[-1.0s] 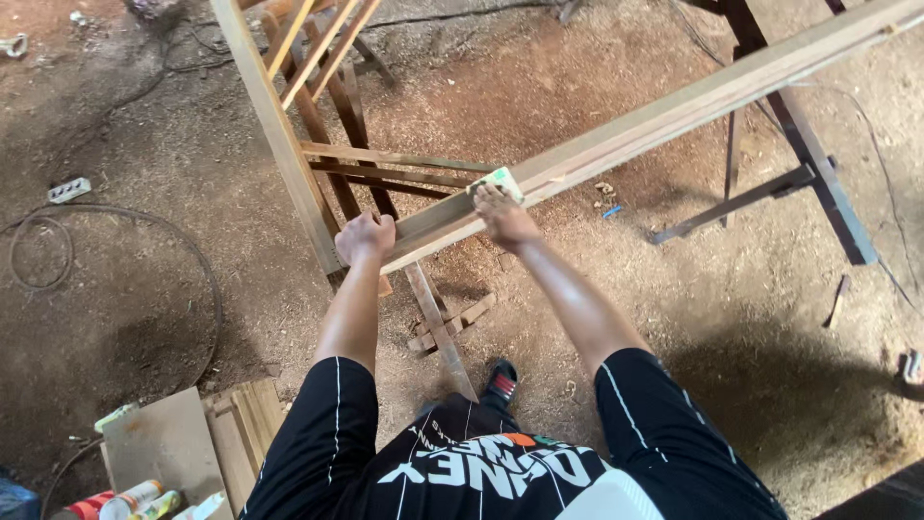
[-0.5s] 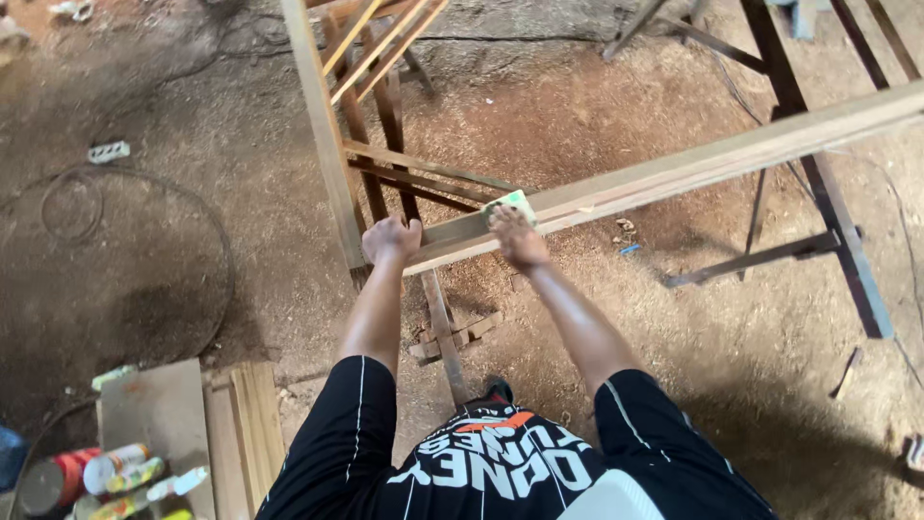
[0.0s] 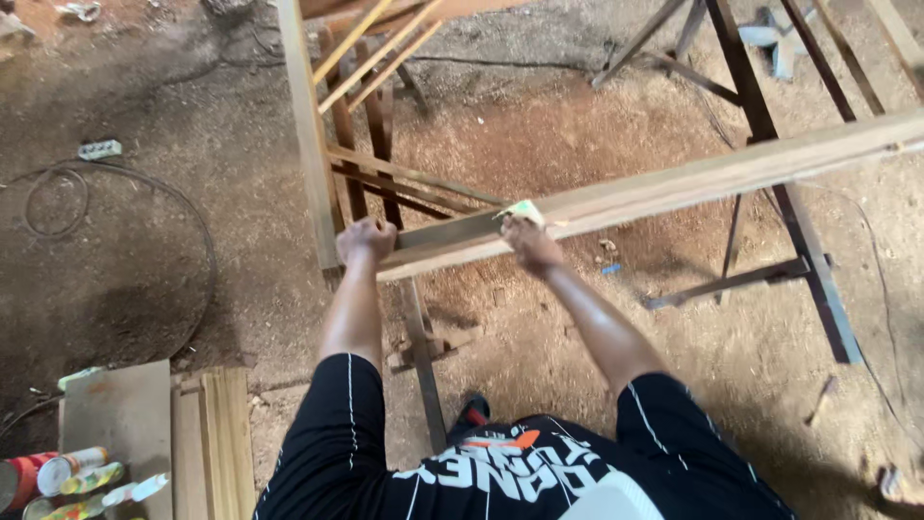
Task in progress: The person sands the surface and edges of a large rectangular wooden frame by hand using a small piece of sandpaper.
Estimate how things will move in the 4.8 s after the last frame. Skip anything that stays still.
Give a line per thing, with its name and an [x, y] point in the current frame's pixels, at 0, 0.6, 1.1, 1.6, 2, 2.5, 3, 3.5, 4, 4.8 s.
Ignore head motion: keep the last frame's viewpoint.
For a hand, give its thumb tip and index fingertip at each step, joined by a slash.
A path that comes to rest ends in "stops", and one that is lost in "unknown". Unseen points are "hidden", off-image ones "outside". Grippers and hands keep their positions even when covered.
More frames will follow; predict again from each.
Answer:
small piece of sandpaper: [523, 215] [497, 210] [439, 220] [468, 224] [470, 231] [471, 222] [440, 232] [432, 238] [428, 237] [457, 230]
left hand: [387, 222]/[370, 221] [385, 225]/[372, 230] [379, 223]/[374, 233] [378, 223]/[375, 230] [378, 225]/[377, 234] [380, 221]/[376, 231] [379, 224]/[377, 235] [378, 228]/[338, 216] [401, 233]/[356, 245] [421, 230]/[367, 244]
right hand: [504, 233]/[502, 219] [489, 231]/[485, 223] [444, 237]/[424, 236] [480, 232]/[484, 231] [492, 245]/[464, 238] [487, 226]/[465, 220] [455, 236]/[433, 230] [449, 244]/[431, 233] [447, 240]/[428, 234] [480, 235]/[460, 228]

